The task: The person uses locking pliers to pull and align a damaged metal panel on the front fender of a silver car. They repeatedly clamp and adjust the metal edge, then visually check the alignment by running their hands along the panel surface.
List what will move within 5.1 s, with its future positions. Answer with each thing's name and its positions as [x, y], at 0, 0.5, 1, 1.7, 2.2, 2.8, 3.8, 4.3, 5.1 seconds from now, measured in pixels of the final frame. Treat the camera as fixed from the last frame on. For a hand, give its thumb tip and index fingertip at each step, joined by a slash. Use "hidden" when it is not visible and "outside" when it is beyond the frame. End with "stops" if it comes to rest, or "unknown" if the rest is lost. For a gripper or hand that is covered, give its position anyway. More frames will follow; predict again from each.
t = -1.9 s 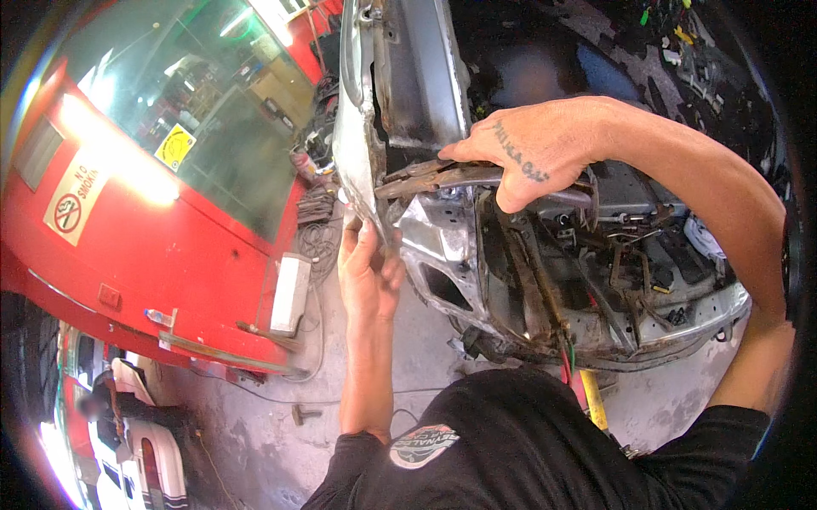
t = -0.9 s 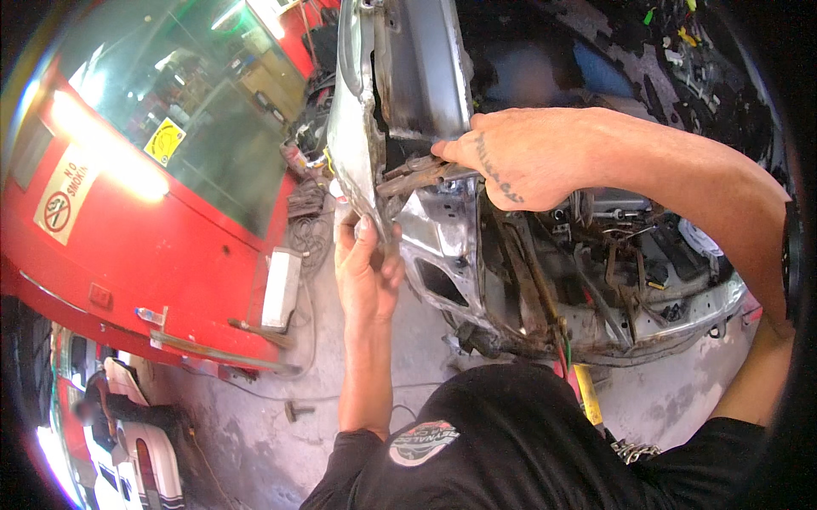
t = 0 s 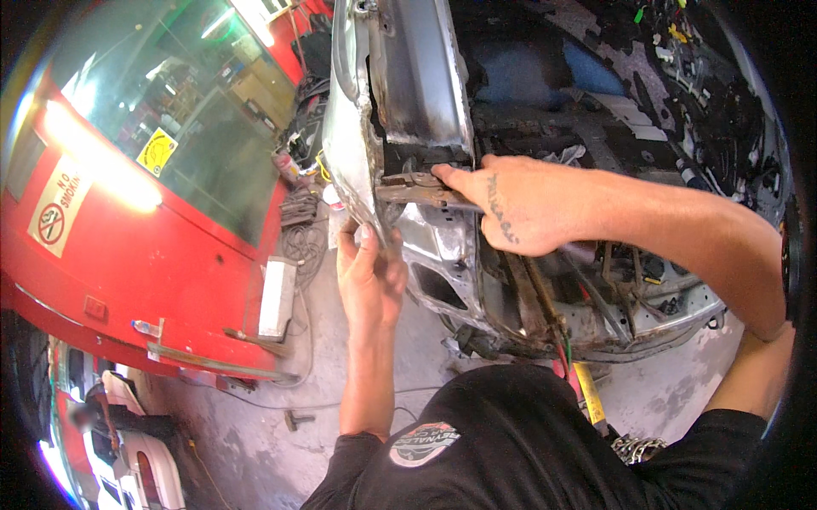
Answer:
rusty locking pliers: [453, 196] [455, 213] [453, 207] [449, 220] [448, 222] [439, 227] [448, 205] [484, 269] [611, 316]
left hand: [365, 228]/[364, 214] [370, 231]/[370, 215] [368, 230]/[364, 215] [370, 230]/[369, 215] [371, 231]/[368, 214] [371, 229]/[368, 213] [371, 233]/[367, 214] [364, 232]/[369, 218] [353, 234]/[334, 202]
right hand: [494, 221]/[455, 169] [489, 245]/[477, 223] [473, 244]/[475, 234] [459, 246]/[438, 226] [456, 247]/[439, 227] [451, 257]/[436, 227] [454, 228]/[440, 219] [496, 300]/[471, 269] [616, 321]/[603, 297]

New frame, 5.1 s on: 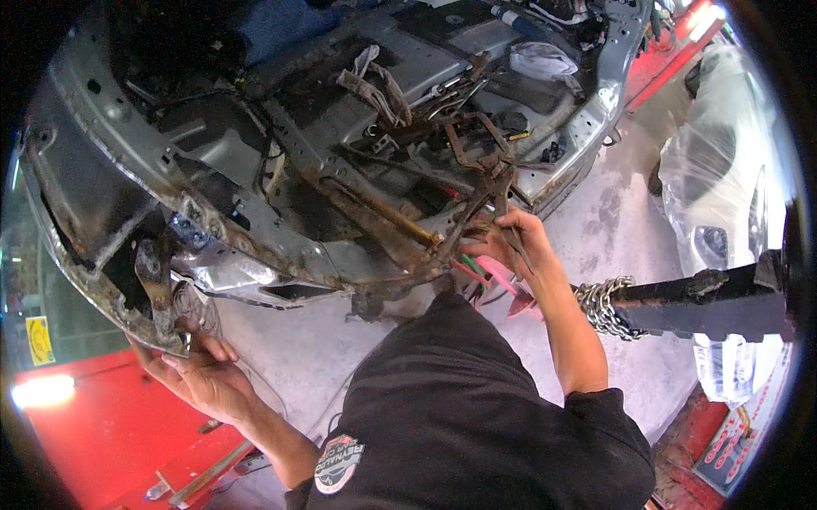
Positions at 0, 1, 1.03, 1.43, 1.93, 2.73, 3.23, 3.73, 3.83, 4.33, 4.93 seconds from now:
rusty locking pliers: [492, 210] [472, 172] [470, 171] [470, 171] [478, 185] [478, 185] [478, 185] [478, 185] [475, 178] [469, 167] [473, 177]
left hand: [161, 358]/[135, 326] [171, 362]/[150, 343] [171, 361]/[148, 345] [171, 352]/[144, 333] [160, 328]/[133, 324] [124, 314]/[102, 294] [124, 311]/[101, 292] [127, 318]/[103, 296] [138, 310]/[110, 286] [286, 327]/[293, 318] [436, 273]/[430, 262]
right hand: [500, 217]/[470, 195] [470, 194]/[474, 169] [470, 195]/[473, 170] [473, 195]/[470, 166] [227, 306]/[184, 288] [107, 290]/[113, 295] [112, 287]/[112, 287] [129, 296]/[117, 280] [180, 317]/[147, 275] [477, 176]/[471, 164] [467, 192]/[460, 169]

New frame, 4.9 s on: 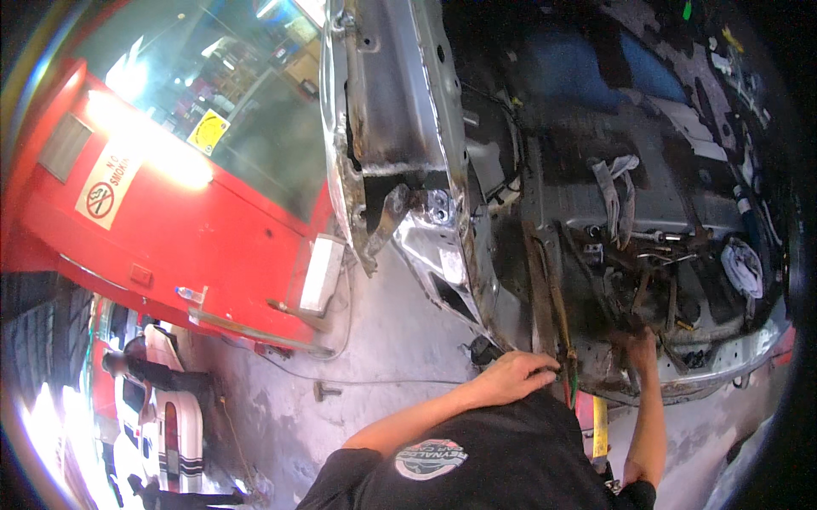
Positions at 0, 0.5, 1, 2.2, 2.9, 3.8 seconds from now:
rusty locking pliers: [631, 331] [518, 357] [442, 375] [303, 434] [359, 312] [415, 276]
left hand: [550, 377]/[554, 365] [492, 332]/[504, 313] [408, 307]/[379, 283] [372, 258]/[338, 218] [372, 262]/[340, 221] [420, 290]/[451, 278]
right hand: [618, 338]/[628, 315] [542, 380]/[503, 336] [483, 404]/[435, 308] [421, 267]/[416, 283] [419, 281]/[383, 238] [410, 282]/[376, 233]

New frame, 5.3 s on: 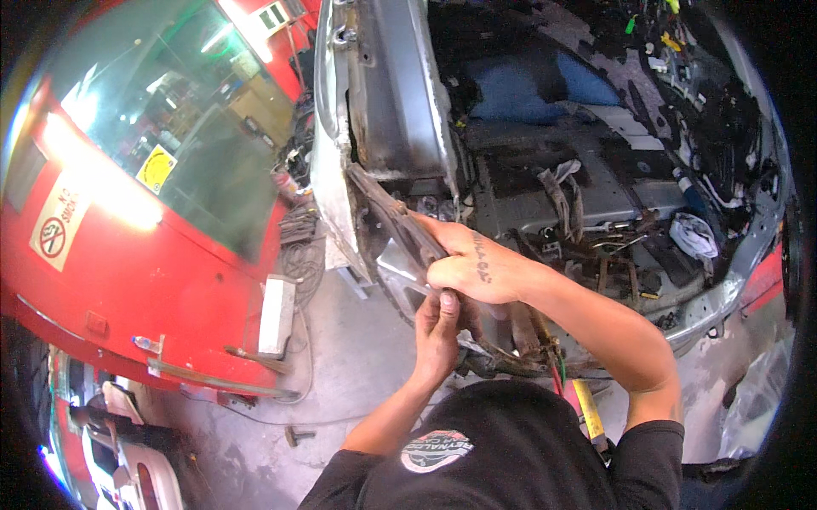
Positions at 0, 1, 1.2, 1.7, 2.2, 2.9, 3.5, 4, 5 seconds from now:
rusty locking pliers: [419, 242] [416, 241] [416, 240] [401, 237] [406, 236] [426, 240] [418, 240] [420, 244] [420, 234]
left hand: [445, 292]/[466, 290] [433, 289]/[465, 301] [436, 290]/[468, 302] [417, 277]/[446, 286] [436, 295]/[440, 269] [493, 320]/[458, 272] [483, 324]/[453, 276] [352, 274]/[393, 263] [341, 254]/[388, 271]
right hand: [435, 278]/[388, 213] [431, 277]/[393, 214] [428, 275]/[395, 213] [405, 275]/[381, 205] [408, 259]/[380, 203] [433, 276]/[395, 205] [426, 273]/[390, 209] [426, 281]/[386, 211] [434, 275]/[395, 226]

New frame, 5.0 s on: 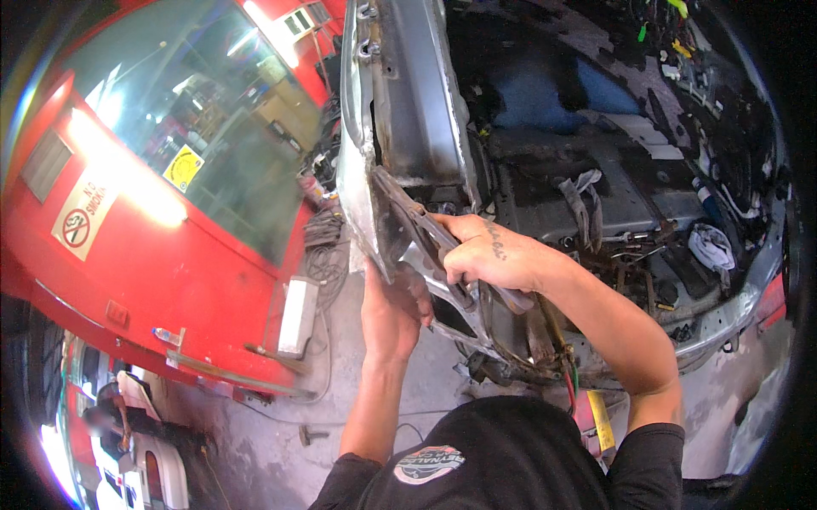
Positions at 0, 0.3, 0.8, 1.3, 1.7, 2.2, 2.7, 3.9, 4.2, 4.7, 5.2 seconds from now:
right hand: [450, 277]/[415, 230] [445, 263]/[410, 236] [456, 263]/[416, 224] [442, 258]/[425, 234] [429, 251]/[421, 231] [438, 262]/[423, 230] [447, 268]/[427, 242] [433, 249]/[432, 235] [431, 248]/[437, 236] [420, 271]/[419, 239] [442, 279]/[419, 251]

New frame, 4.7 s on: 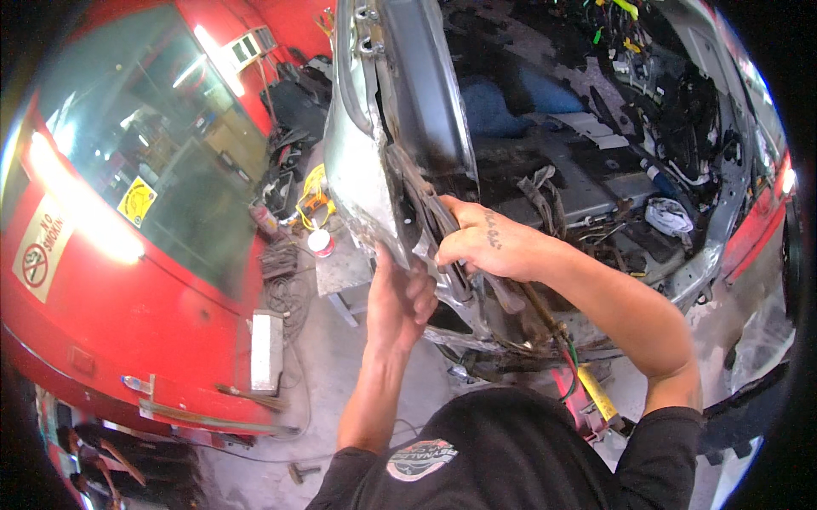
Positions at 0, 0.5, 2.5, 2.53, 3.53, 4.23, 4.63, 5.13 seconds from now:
rusty locking pliers: [439, 223] [454, 226] [493, 267] [490, 265] [520, 297] [592, 279] [560, 288] [551, 328]
left hand: [371, 246]/[416, 267] [360, 256]/[412, 277] [399, 231]/[353, 191] [400, 230]/[353, 191] [399, 221]/[353, 185] [416, 260]/[348, 215] [377, 268]/[387, 254] [392, 251]/[420, 251]
right hand: [441, 253]/[426, 228] [469, 255]/[431, 238] [522, 300]/[477, 243] [518, 298]/[470, 245] [541, 326]/[502, 271] [592, 285]/[581, 286] [569, 292]/[557, 294] [559, 313]/[548, 320]

